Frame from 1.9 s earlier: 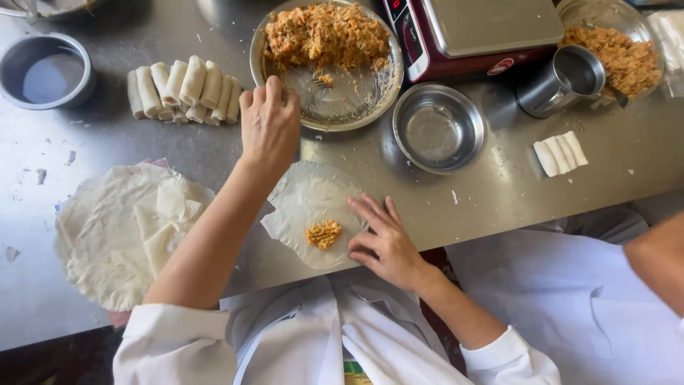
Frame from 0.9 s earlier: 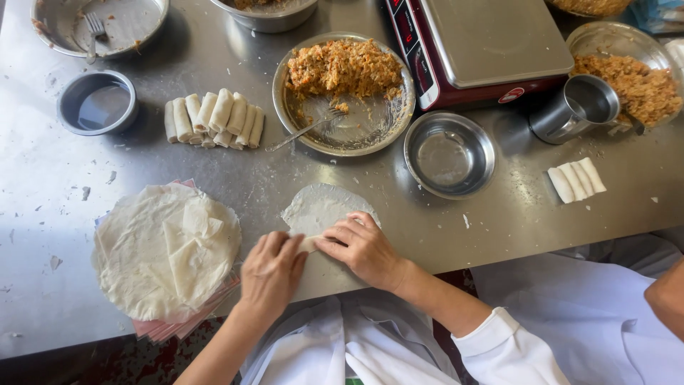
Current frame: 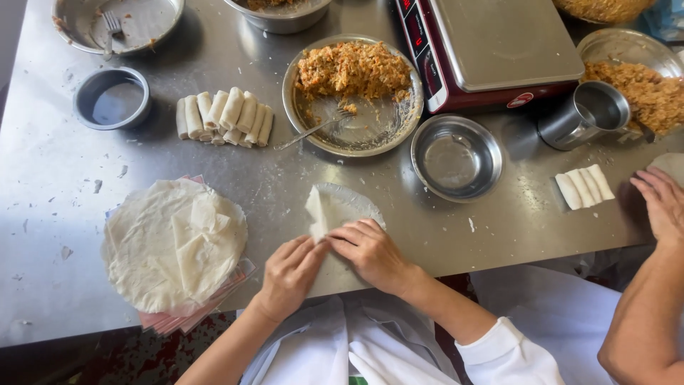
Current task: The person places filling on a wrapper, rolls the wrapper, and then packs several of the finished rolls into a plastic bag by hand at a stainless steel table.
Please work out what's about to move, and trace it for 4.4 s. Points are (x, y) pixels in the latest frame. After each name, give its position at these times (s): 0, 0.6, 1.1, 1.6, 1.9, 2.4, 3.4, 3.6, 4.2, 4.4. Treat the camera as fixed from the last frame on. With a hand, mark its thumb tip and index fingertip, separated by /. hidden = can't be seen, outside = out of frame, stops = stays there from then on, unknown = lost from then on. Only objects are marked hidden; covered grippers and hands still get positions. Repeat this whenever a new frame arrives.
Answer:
spring roll wrapper: (337, 217) (337, 213) (336, 214) (339, 203) (336, 191) (259, 141) (195, 110) stops
spring roll wrapper: hidden hidden hidden hidden hidden hidden (271, 259) (294, 273) (303, 275) (326, 234)
left hand: (323, 252)/(332, 245) (334, 240)/(340, 232) (332, 235)/(330, 229) (327, 210)/(329, 205) (323, 198)/(323, 191) (245, 156)/(244, 162) (246, 224)/(257, 220) (224, 207)/(228, 183) (289, 257)/(293, 236) (285, 234)/(287, 228)
right hand: (335, 244)/(327, 243) (338, 246)/(340, 238) (340, 233)/(339, 213) (342, 210)/(344, 195) (348, 198)/(343, 184) (349, 225)/(342, 195) (284, 278)/(277, 233) (319, 236)/(321, 226) (319, 251)/(313, 254) (355, 230)/(354, 224)

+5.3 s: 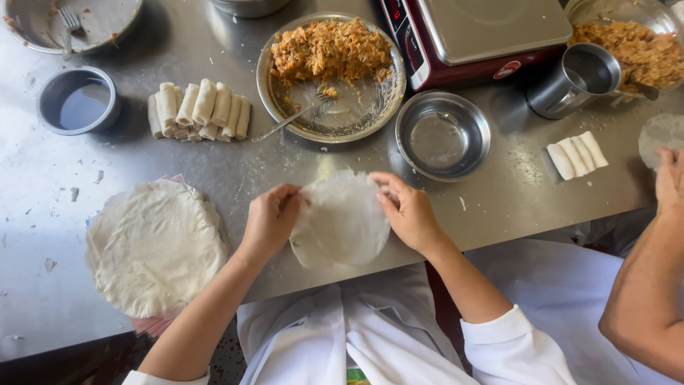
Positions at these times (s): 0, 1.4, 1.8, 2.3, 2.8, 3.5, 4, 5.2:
metal fork: (291, 119) (291, 119) (294, 98) (311, 100) (329, 130) (326, 248) (293, 107) (292, 109)
spring roll wrapper: (340, 219) (323, 216) (345, 221) (345, 221) (345, 221) (345, 221) (345, 221) (339, 208)
left hand: (297, 197)/(306, 200) (345, 267)/(345, 255) (285, 127)/(298, 112) (285, 128)/(294, 117) (292, 135)/(323, 131) (289, 255)/(310, 249) (282, 135)/(289, 131) (320, 235)/(323, 227)
right hand: (378, 197)/(371, 178) (320, 232)/(320, 184) (344, 249)/(345, 201) (376, 237)/(381, 210) (378, 233)/(395, 198) (373, 273)/(383, 268) (367, 252)/(368, 250) (349, 227)/(340, 225)

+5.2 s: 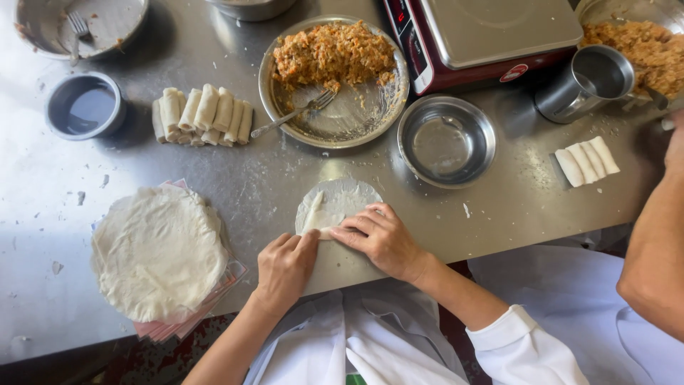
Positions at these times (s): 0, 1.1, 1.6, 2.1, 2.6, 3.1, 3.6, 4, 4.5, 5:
metal fork: (294, 114) (294, 114) (294, 114) (294, 114) (294, 114) (294, 114) (294, 114) (294, 114) (304, 108) (299, 145)
spring roll wrapper: (335, 214) (339, 211) (342, 200) (345, 187) (328, 182) (222, 164) stops
spring roll wrapper: hidden hidden hidden hidden hidden (112, 267) (322, 212) (319, 220) (317, 227) (325, 228)
left hand: (315, 241)/(319, 233) (336, 235)/(342, 209) (331, 206)/(331, 208) (329, 196)/(330, 190) (224, 271)/(203, 246) (63, 286)/(63, 288) (332, 249)/(331, 241) (335, 272)/(339, 273) (289, 125)/(279, 116) (299, 110)/(297, 103)
right hand: (344, 234)/(335, 232) (347, 228)/(350, 224) (351, 205)/(348, 204) (353, 187)/(347, 183) (336, 191)/(327, 182) (223, 192)/(219, 176) (424, 146)/(436, 149) (298, 231)/(290, 196) (327, 220)/(343, 169) (369, 220)/(376, 222)

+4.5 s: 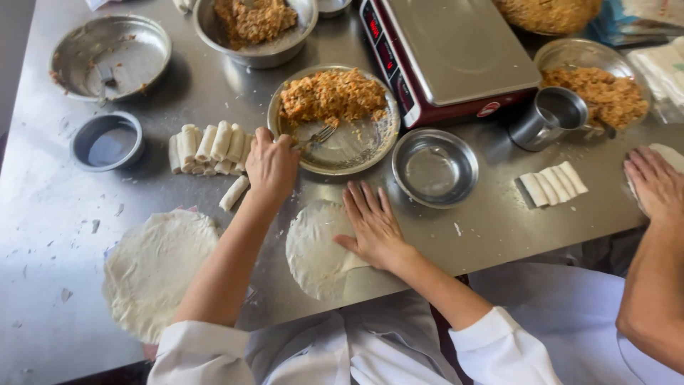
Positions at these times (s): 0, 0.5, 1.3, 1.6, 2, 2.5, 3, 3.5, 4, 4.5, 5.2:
metal fork: (310, 141) (307, 175) (300, 240) (308, 263) (296, 240) (322, 136) (313, 140) stops
spring roll wrapper: (324, 248) (332, 248) (334, 247) (333, 244) (333, 244) (319, 237) (329, 230) (324, 230) (333, 227) (326, 224) (330, 216)
left hand: (297, 156)/(288, 149) (304, 143)/(303, 137) (280, 256)/(291, 246) (256, 290)/(275, 277) (268, 244)/(272, 249) (301, 168)/(318, 144) (318, 267)/(340, 241) (301, 261)/(304, 258) (328, 254)/(336, 251) (324, 237)/(321, 235) (317, 222)/(323, 213)
right hand: (333, 241)/(346, 194) (372, 238)/(378, 241) (373, 265)/(370, 236) (384, 274)/(381, 259) (344, 282)/(344, 281) (330, 225)/(336, 222) (338, 261)/(349, 260) (320, 257)/(314, 253) (356, 244)/(350, 239) (333, 229)/(333, 227) (339, 219)/(339, 210)

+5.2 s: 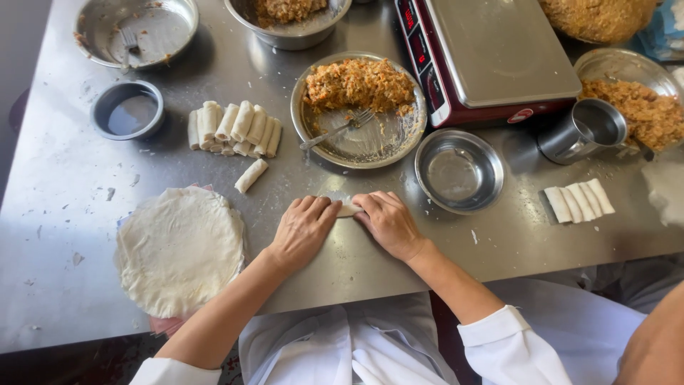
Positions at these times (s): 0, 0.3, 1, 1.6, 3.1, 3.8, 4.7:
metal fork: (337, 130) (337, 130) (337, 130) (337, 130) hidden (326, 189) (324, 127)
spring roll wrapper: (346, 210) (340, 199) (284, 171) stops
spring roll wrapper: hidden hidden (179, 248) (169, 245) (345, 241) (345, 241) (342, 232)
left hand: (333, 214)/(340, 206) (321, 219)/(328, 192) (168, 231)/(168, 235) (161, 230)/(160, 231) (295, 98)/(293, 95) (302, 198)/(311, 203) (298, 158)/(308, 151)
right hand: (355, 213)/(355, 204) (354, 206)/(352, 196) (389, 174)/(387, 162) (436, 187)/(441, 181) (376, 275)/(385, 232) (374, 270)/(383, 233) (363, 260)/(367, 258)

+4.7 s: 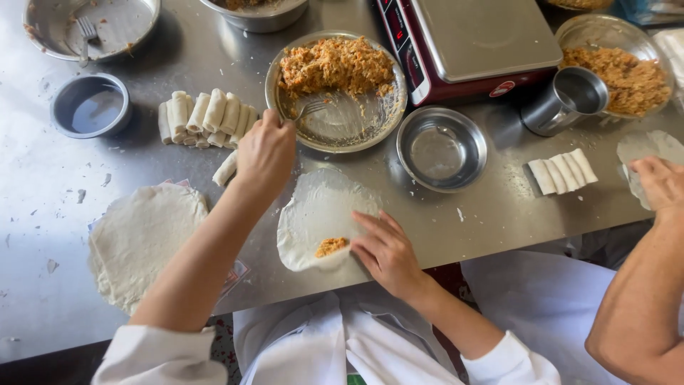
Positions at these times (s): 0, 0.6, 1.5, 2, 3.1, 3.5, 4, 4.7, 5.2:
spring roll wrapper: (326, 219) (328, 206) (336, 203) (323, 200) (301, 181) (310, 178) stops
printed plastic lumpia bag: hidden hidden hidden hidden hidden (219, 279) (200, 276) (354, 239) (356, 249)
stack of round wrappers: (150, 248) (150, 248) (150, 248) (150, 248) (150, 248) (150, 248) (133, 241) (151, 240) (154, 250)
left hand: (276, 145)/(287, 138) (317, 250)/(340, 224) (325, 236)/(333, 237) (316, 229)/(320, 208) (300, 205)/(300, 174) (192, 289)/(179, 263) (152, 281)/(150, 274) (203, 281)/(184, 262) (271, 170)/(258, 164)
right hand: (348, 246)/(352, 244) (336, 241)/(345, 241) (369, 225)/(363, 219) (330, 223)/(333, 219) (315, 188)/(311, 185) (290, 198)/(278, 186) (219, 259)/(222, 258) (375, 308)/(379, 287) (316, 180)/(308, 174)

